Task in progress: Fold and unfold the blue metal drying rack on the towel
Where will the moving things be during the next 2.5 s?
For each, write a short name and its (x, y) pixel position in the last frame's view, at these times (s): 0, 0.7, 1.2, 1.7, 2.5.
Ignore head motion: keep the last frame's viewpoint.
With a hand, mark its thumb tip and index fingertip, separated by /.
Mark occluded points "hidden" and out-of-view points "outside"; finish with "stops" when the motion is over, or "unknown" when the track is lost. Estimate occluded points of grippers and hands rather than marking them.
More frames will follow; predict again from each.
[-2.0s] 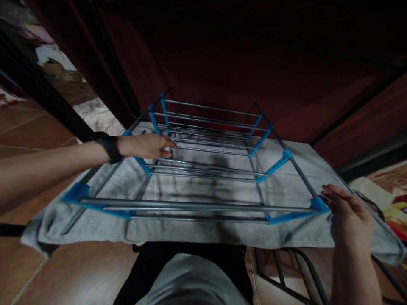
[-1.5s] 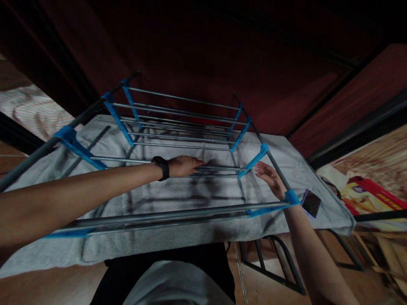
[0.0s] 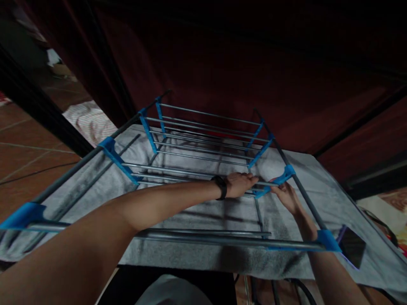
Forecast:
left hand: (249, 187)/(255, 185) (272, 183)/(274, 184) (267, 184)/(273, 181) unknown

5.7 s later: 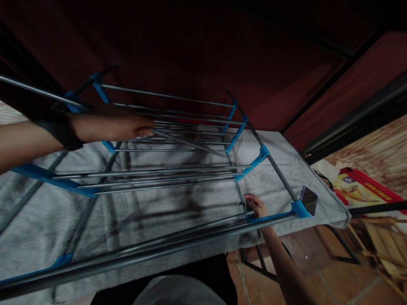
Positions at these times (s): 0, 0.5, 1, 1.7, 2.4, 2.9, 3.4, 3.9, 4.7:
metal rack with blue connectors: (162, 171) (161, 171) (162, 167) (161, 169) (160, 175) (158, 178) stops
thin metal rod: hidden (125, 154) (133, 157) (132, 161) (145, 162) (158, 158) (150, 158) stops
right hand: (249, 200)/(247, 199) (285, 166)/(281, 161) (268, 154)/(264, 151) (268, 154)/(263, 150) (229, 165)/(223, 159) (230, 164)/(224, 160) stops

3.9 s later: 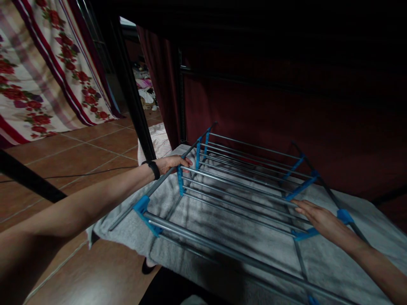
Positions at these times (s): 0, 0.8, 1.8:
right hand: (298, 211)/(289, 202) (298, 210)/(289, 203) (305, 210)/(296, 197)

